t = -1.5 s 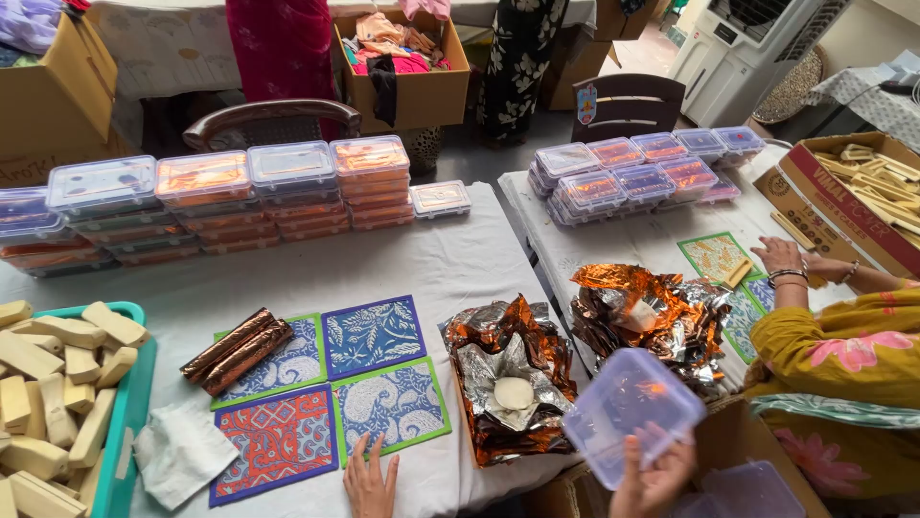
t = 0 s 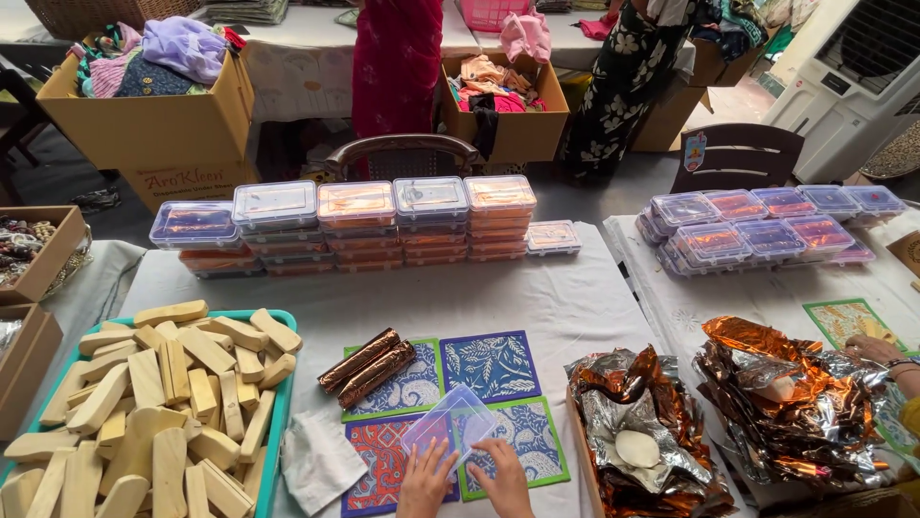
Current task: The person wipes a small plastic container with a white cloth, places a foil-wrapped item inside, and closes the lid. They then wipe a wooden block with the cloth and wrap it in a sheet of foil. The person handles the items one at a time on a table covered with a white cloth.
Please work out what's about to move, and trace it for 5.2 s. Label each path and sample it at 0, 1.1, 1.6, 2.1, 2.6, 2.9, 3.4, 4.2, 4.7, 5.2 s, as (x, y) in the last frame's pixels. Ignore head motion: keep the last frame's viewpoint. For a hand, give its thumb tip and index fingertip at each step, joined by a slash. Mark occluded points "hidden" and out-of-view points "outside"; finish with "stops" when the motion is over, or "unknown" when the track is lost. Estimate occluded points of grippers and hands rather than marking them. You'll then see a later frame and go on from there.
clear plastic container with lid: (450, 432) (431, 432) (403, 439) (416, 414) stops
white cloth: (319, 459) (319, 459) (319, 459) (321, 451) (399, 452) (465, 419) (468, 454) (446, 413) (454, 417) (445, 418)
left hand: (450, 480)/(456, 449) (438, 447)/(404, 409) (444, 450)/(410, 405) (361, 471)/(348, 455) (437, 430)/(435, 421) (445, 430)/(433, 392) (451, 417)/(446, 406) (458, 410)/(448, 399) (421, 407)/(416, 392) (461, 480)/(420, 421)
right hand: (472, 466)/(476, 448) (486, 379)/(505, 367) (467, 425)/(478, 385) (461, 422)/(472, 393) (432, 460)/(434, 408) (475, 411)/(467, 399) (490, 399)/(492, 390) (462, 427)/(458, 412) (474, 406)/(475, 391) (466, 426)/(457, 410)

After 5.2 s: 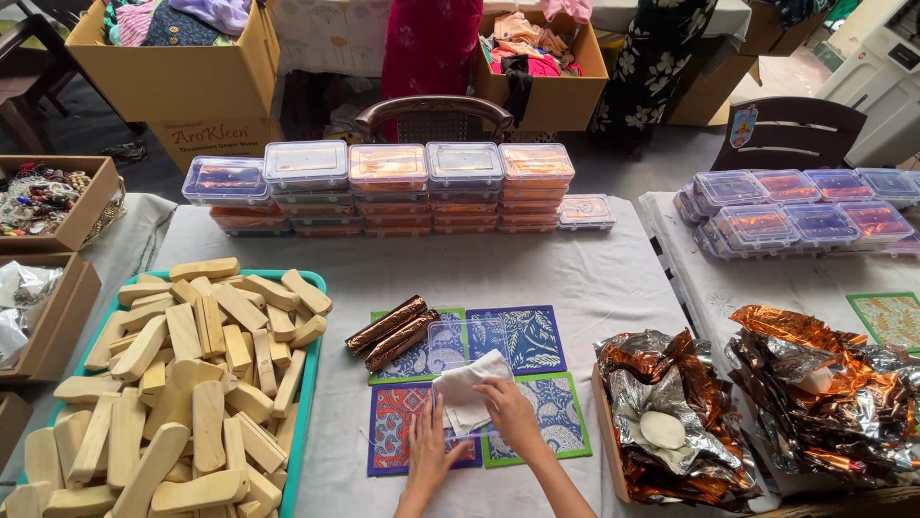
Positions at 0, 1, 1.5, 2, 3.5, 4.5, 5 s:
clear plastic container with lid: (463, 386) (479, 378) (485, 386) (484, 381) (470, 376) (460, 382) (477, 381)
white cloth: (469, 391) (456, 410) (460, 429) (453, 426) (473, 407) (479, 410) (450, 421)
right hand: (486, 400)/(478, 384) (470, 408)/(461, 388) (471, 430)/(469, 428) (458, 428)/(452, 425) (490, 403)/(478, 384) (489, 402)/(483, 394) (451, 419)/(443, 416)

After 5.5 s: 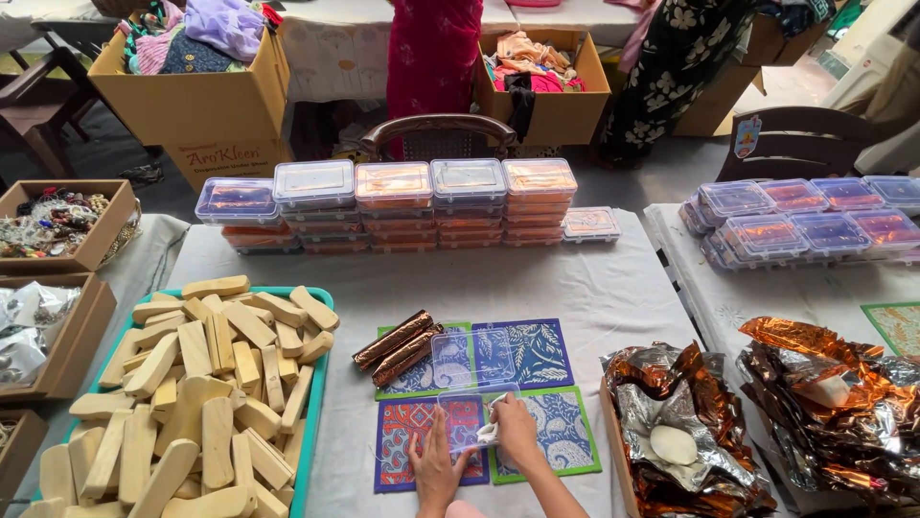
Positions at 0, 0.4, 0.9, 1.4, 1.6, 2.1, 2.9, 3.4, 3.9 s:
clear plastic container with lid: (476, 399) (485, 404) (476, 401) (482, 392) (482, 381) stops
white cloth: (487, 432) (465, 430) (395, 424) (348, 442) stops
copper foil-wrapped roll: (408, 355) (408, 355) (408, 355) (408, 355) (419, 346) (411, 344) (474, 379) (477, 383) (481, 395)
left hand: (475, 447)/(436, 409) (478, 453)/(441, 410) (399, 427)/(387, 410) (415, 371)/(405, 351) (416, 369)/(403, 341) (414, 370)/(394, 353) (477, 389)/(472, 376) (480, 396)/(459, 370) (459, 397)/(448, 398)
right hand: (494, 416)/(492, 417) (464, 430)/(460, 422) (469, 422)/(469, 404) (498, 433)/(494, 429) (488, 440)/(488, 419) (491, 417)/(495, 391) (489, 392)/(485, 375) (490, 406)/(488, 380) (501, 391)/(495, 383)

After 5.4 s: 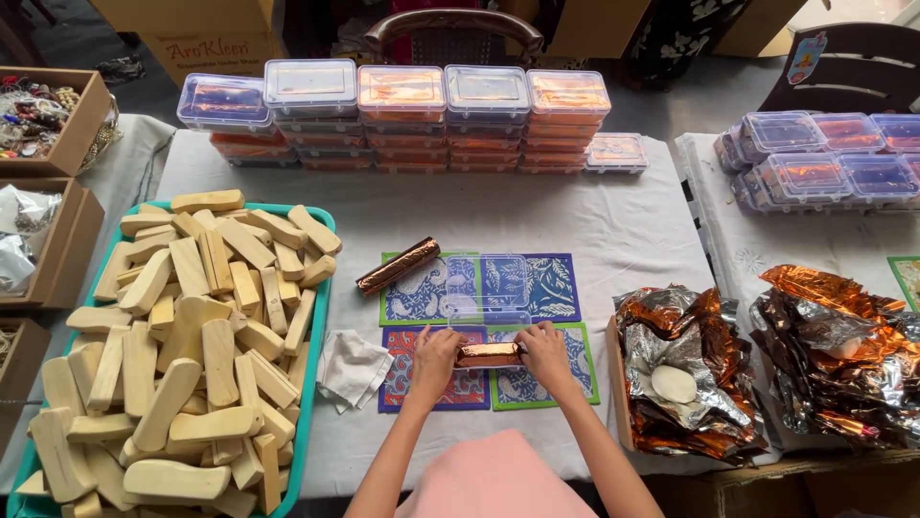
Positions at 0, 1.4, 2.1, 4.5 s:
copper foil-wrapped roll: (398, 266) (408, 253) (438, 296) (489, 337)
left hand: (453, 349)/(465, 338) (410, 274)/(403, 241) (446, 312)/(432, 295) (466, 464)/(488, 436)
right hand: (525, 356)/(517, 339) (518, 385)/(519, 363) (501, 382)/(505, 361) (512, 345)/(507, 324)

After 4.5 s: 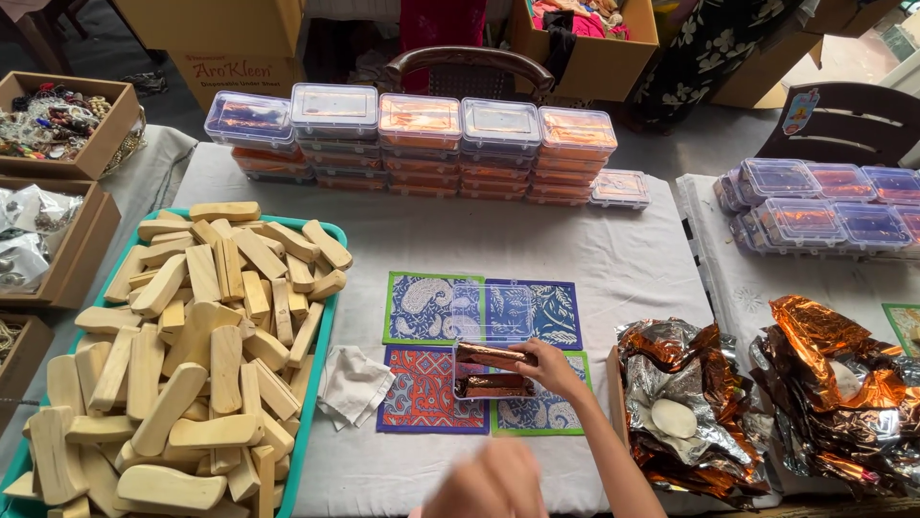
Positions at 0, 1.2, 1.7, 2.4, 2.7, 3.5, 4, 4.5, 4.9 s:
left hand: (483, 473)/(502, 448) (480, 359)/(479, 341) (466, 361)/(468, 344) (462, 353)/(463, 354) (466, 369)/(460, 367) (454, 341)/(444, 325) (464, 344)/(456, 326) (491, 373)/(475, 331) (487, 390)/(476, 330)
right hand: (515, 367)/(511, 346) (528, 354)/(522, 335) (530, 353)/(519, 334) (527, 355)/(525, 330) (531, 353)/(526, 341) (530, 345)/(529, 326) (527, 342)/(528, 329) (503, 364)/(515, 323) (502, 402)/(513, 322)

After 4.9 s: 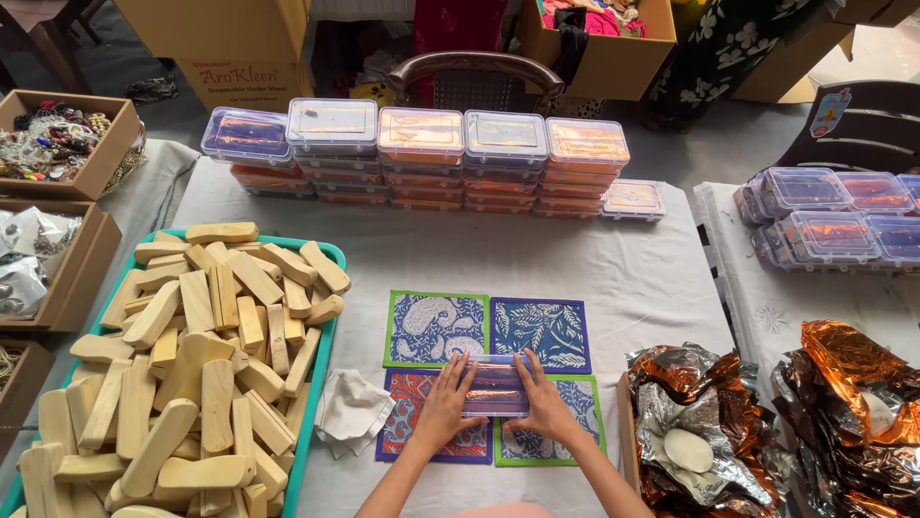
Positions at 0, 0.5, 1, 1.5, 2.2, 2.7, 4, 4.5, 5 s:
white cloth: (351, 411) (351, 411) (351, 411) (352, 406) (492, 420) (497, 386) (504, 383) (510, 387) (501, 391)
left hand: (487, 423)/(476, 360) (484, 423)/(474, 362) (484, 425)/(474, 363) (398, 426)/(374, 397) (447, 405)/(474, 403) (477, 406)/(451, 377) (477, 396)/(475, 359) (489, 418)/(487, 403) (488, 422)/(448, 374)
right hand: (503, 436)/(514, 351) (503, 428)/(514, 355) (504, 429)/(514, 355) (513, 441)/(547, 389) (528, 411)/(517, 402) (533, 396)/(538, 366) (530, 386)/(528, 368) (539, 402)/(538, 383) (481, 393)/(503, 355)

